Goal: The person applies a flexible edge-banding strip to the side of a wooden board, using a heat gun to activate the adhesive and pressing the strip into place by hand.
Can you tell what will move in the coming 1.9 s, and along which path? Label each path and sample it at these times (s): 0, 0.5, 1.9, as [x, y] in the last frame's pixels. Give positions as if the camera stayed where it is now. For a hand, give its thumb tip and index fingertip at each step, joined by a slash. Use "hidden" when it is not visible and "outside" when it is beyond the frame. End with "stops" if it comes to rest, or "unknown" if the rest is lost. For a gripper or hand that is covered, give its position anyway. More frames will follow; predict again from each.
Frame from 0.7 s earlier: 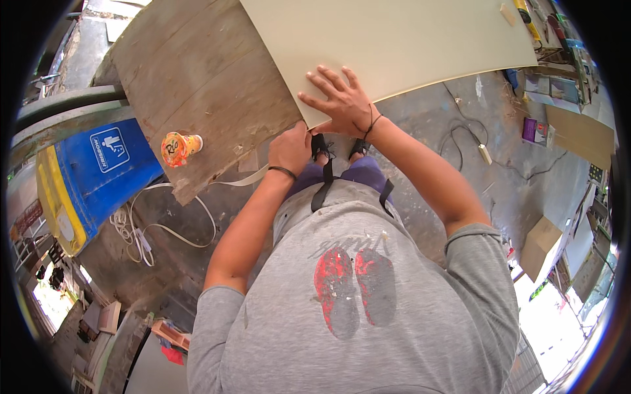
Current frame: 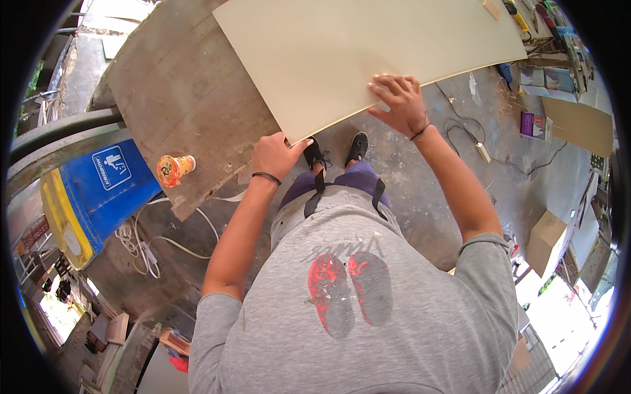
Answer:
large cream wooden board: [360, 49] [366, 38] [372, 29]
left hand: [306, 143]/[287, 148] [301, 134]/[294, 91] [350, 124]/[345, 75]
right hand: [371, 110]/[368, 86] [395, 96]/[392, 70] [428, 87]/[410, 74]

